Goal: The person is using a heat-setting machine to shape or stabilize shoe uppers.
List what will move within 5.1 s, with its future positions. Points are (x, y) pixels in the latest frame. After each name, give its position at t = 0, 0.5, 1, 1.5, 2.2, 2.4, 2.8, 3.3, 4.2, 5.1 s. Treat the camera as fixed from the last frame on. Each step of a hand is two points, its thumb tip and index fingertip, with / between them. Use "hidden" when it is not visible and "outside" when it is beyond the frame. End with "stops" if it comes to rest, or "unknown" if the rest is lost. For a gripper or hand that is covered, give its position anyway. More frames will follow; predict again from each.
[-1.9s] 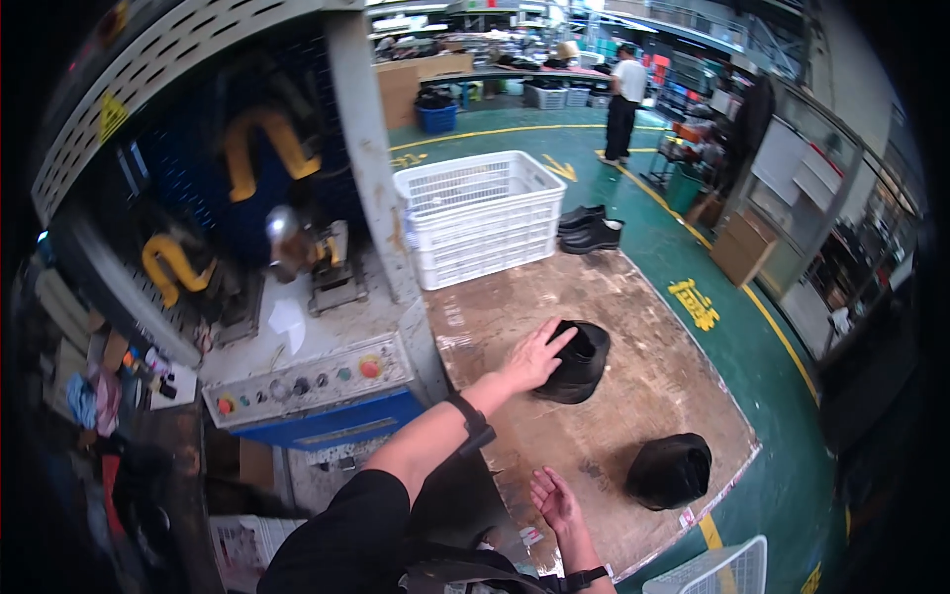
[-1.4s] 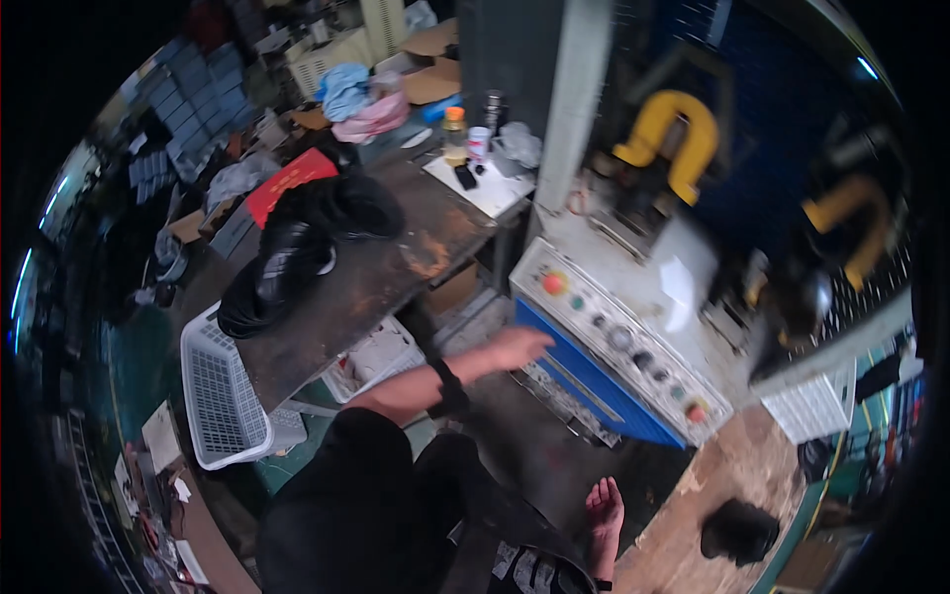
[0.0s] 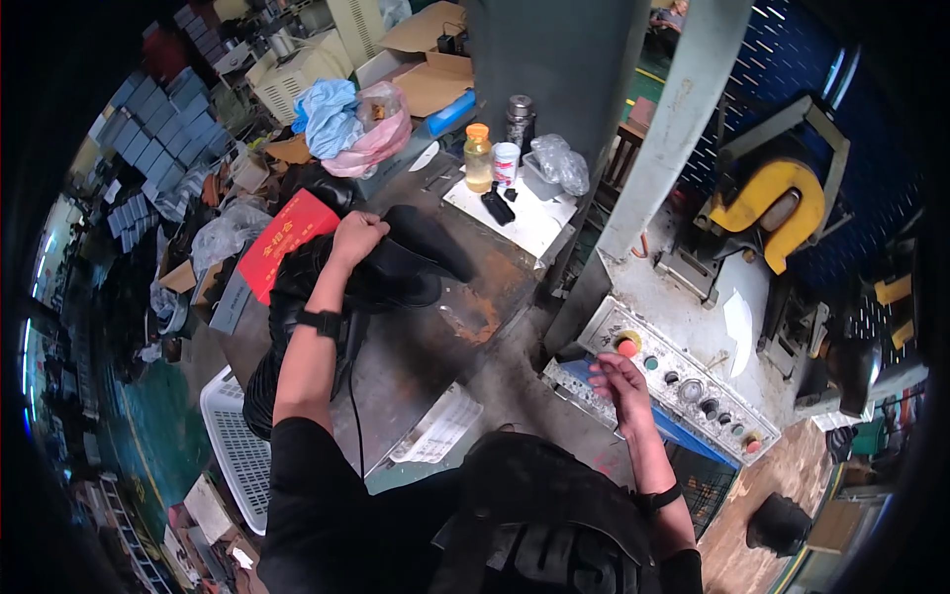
black leather shoe upper: (422, 241) (630, 415) (763, 461) (823, 381) (816, 392) (806, 382) (831, 353) (815, 373) (838, 338) (838, 338)
black leather shoe upper: (730, 226) (730, 226) (730, 226) (730, 226) (730, 226) (730, 226) (730, 226) (730, 226) (737, 402) hidden
left hand: (387, 233)/(381, 240) (621, 359)/(613, 362) (756, 431)/(765, 425) (881, 301)/(874, 310) (875, 362)/(875, 358) (870, 375)/(872, 371) (847, 403)/(863, 392) (730, 307)/(734, 299) (698, 465)/(720, 456) outside
right hand: (607, 368)/(600, 357) (613, 436)/(619, 419) (771, 473)/(769, 466) (862, 351)/(857, 351) (792, 427)/(783, 412) (783, 397)/(772, 380) (784, 390)/(772, 382) (799, 371)/(787, 368) (754, 417)/(720, 408) outside

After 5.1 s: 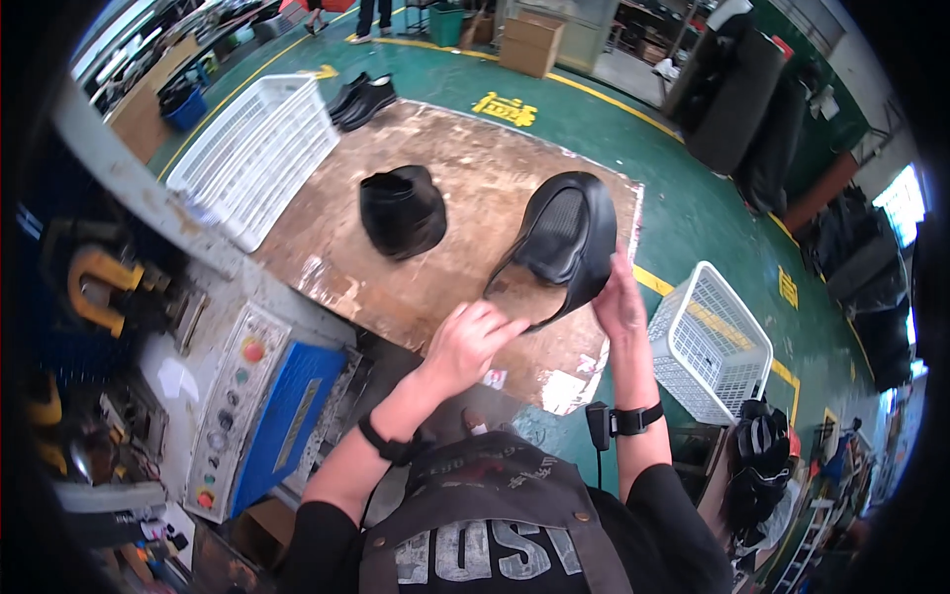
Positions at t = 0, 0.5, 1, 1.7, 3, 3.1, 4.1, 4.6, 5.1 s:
black leather shoe upper: (557, 249) (577, 228) (556, 250) stops
black leather shoe upper: hidden hidden outside outside hidden (95, 518) (104, 488) (114, 420) (109, 400)
left hand: (500, 339)/(523, 321) (534, 289)/(543, 266) (323, 514)/(319, 507) outside (105, 515)/(104, 493) unknown
right hand: (613, 263)/(607, 241) (567, 256)/(591, 221) (566, 232)/(593, 213) (311, 381)/(307, 366) (124, 486)/(122, 476) (88, 447)/(87, 440) (163, 426)/(165, 432) (146, 412)/(151, 398) (143, 398)/(153, 386)

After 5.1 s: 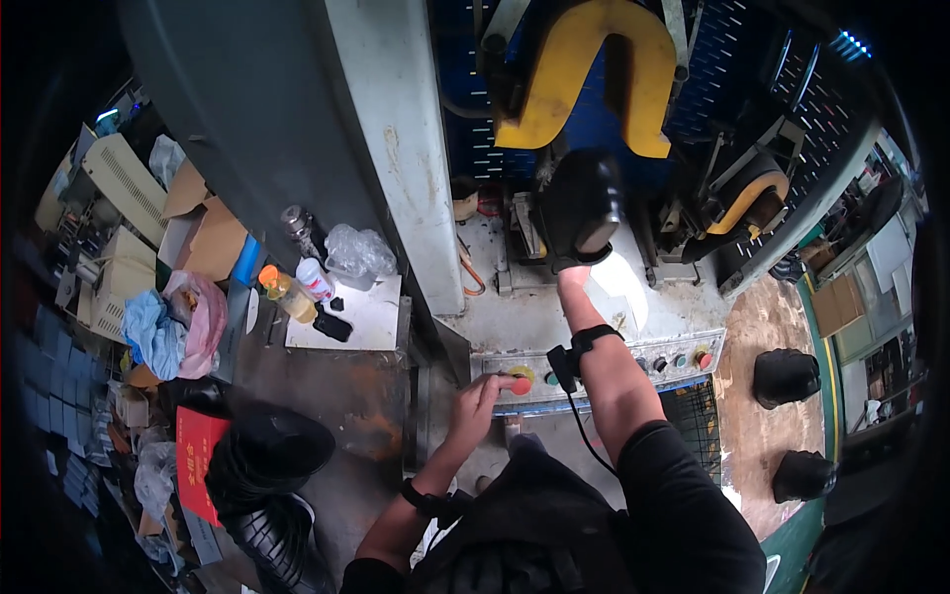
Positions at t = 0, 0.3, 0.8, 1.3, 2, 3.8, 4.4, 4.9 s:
black leather shoe upper: (730, 223) (730, 223) (730, 223) (730, 223) (745, 235) (828, 459) (816, 469) (805, 473)
black leather shoe upper: (579, 205) (567, 185) (553, 212) stops
left hand: (494, 381)/(510, 382) (484, 394)/(500, 395) (561, 364)/(574, 366) (738, 239)/(735, 212) (741, 271)/(746, 256) (795, 482)/(805, 475) (795, 475)/(806, 469) (584, 473)/(581, 466)
right hand: (555, 236)/(565, 241) (562, 229)/(560, 242) (541, 234)/(534, 241) (678, 358)/(663, 358) (777, 392)/(771, 386) (819, 489)/(821, 474) (813, 481)/(829, 482) (821, 436)/(835, 438)

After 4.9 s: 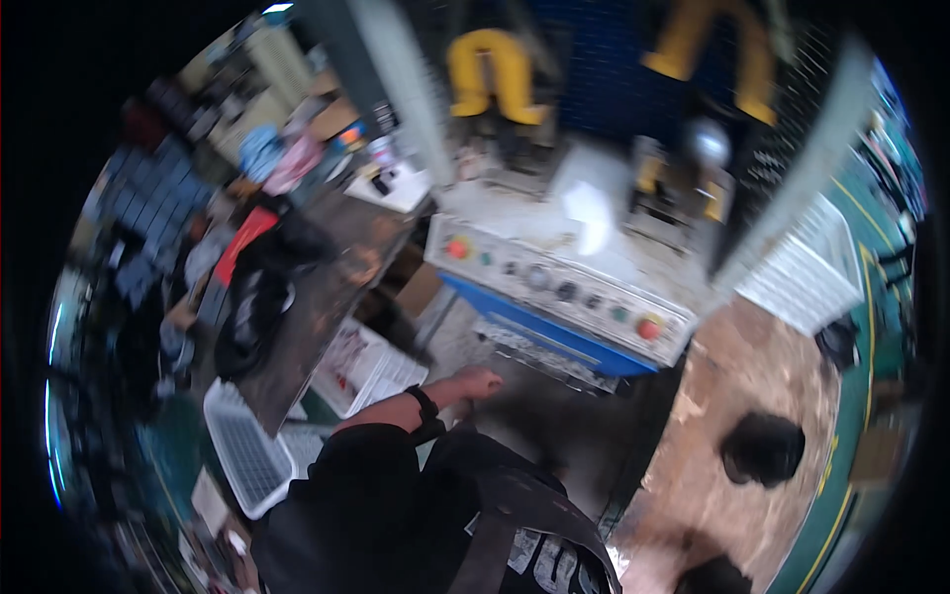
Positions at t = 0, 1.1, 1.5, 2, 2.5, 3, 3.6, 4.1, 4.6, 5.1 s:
black leather shoe upper: (512, 137) (512, 137) (512, 137) (512, 137) (512, 137) (512, 137) (512, 137) (512, 137) (482, 123) (519, 286)
black leather shoe upper: (301, 238) (332, 219) (357, 260) (607, 228) (677, 203) (673, 214) (700, 205) (730, 225) (715, 181) (675, 162)
left hand: (492, 391)/(497, 388) (306, 250)/(305, 226) (381, 236)/(400, 229) (596, 187)/(620, 184) (703, 94)/(717, 118) (707, 138)/(719, 139) (647, 208)/(666, 185) (458, 196)/(471, 204) (428, 127)/(428, 113) (467, 350)/(492, 342)
right hand: (764, 537)/(778, 555) (326, 241)/(318, 225) (401, 282)/(402, 272) (673, 274)/(670, 272) (732, 179)/(720, 178) (680, 291)/(664, 276) (678, 230)/(679, 229) (702, 238)/(695, 241) (695, 201)/(684, 208) (560, 285)/(531, 283)

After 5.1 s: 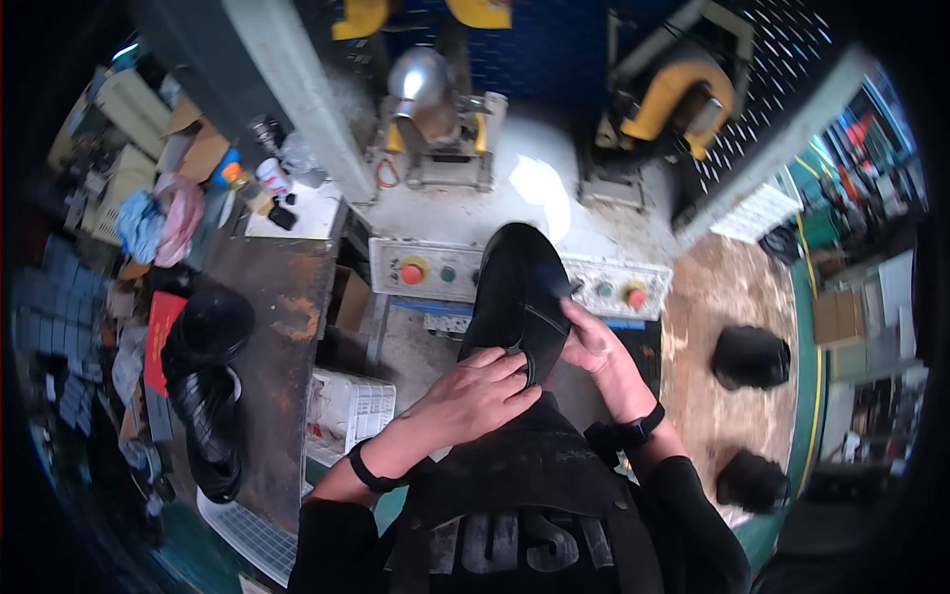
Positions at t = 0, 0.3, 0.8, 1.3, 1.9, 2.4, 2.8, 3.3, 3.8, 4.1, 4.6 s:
black leather shoe upper: (518, 304) (612, 318) (775, 362) (758, 365) (751, 358) stops
black leather shoe upper: hidden hidden hidden hidden hidden (207, 329) (215, 327) (251, 300) (388, 345) (409, 111) (425, 156)
left hand: (512, 404)/(538, 390) (569, 431)/(595, 408) (740, 395)/(755, 393) (768, 364)/(786, 361) (491, 373)/(497, 368) (201, 331)/(194, 329) (195, 338)/(193, 336) (243, 331)/(242, 339) (383, 339)/(400, 325) (364, 37)/(404, 42) (418, 31)/(451, 59)
right hand: (574, 300)/(534, 300) (643, 352)/(629, 331) (789, 399)/(787, 379) (766, 380)/(788, 372) (767, 359)/(787, 361) (573, 329)/(576, 307) (533, 324)/(529, 313) (278, 374)/(263, 322) (454, 344)/(455, 329) (472, 99)/(468, 88) (502, 166)/(473, 173)

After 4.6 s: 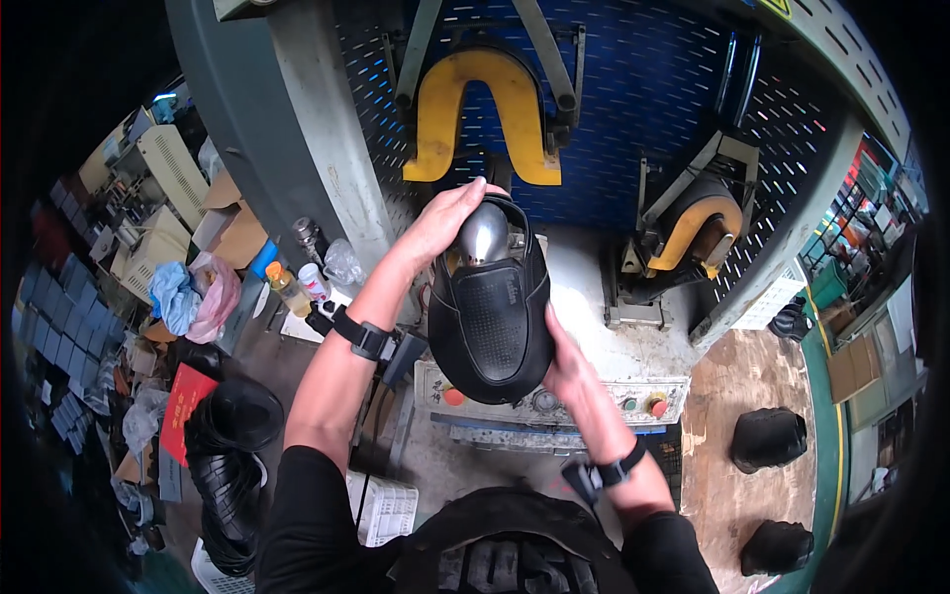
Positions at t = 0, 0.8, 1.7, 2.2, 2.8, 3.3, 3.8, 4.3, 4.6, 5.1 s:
black leather shoe upper: (683, 255) (683, 255) (683, 255) (683, 255) (683, 255) (682, 460) (730, 493) (809, 553) (792, 551) (768, 549)
black leather shoe upper: (490, 304) (494, 272) (525, 227) (515, 247) (479, 249) stops
left hand: (482, 178)/(507, 203) (473, 251)/(498, 258) (423, 408)/(442, 414) (432, 401)/(452, 410) (681, 296)/(680, 261) (681, 448)/(707, 438) (681, 561)/(706, 541) (786, 569)/(798, 564) (785, 543)/(801, 536) (491, 506)/(496, 500)
right hand: (548, 305)/(521, 309) (529, 291)/(517, 297) (525, 261)/(531, 265) (521, 267)/(519, 276) (624, 396)/(612, 396) (726, 429)/(695, 435) (737, 519)/(734, 505) outside/(795, 586) (790, 565)/(810, 559) (799, 537)/(814, 534)

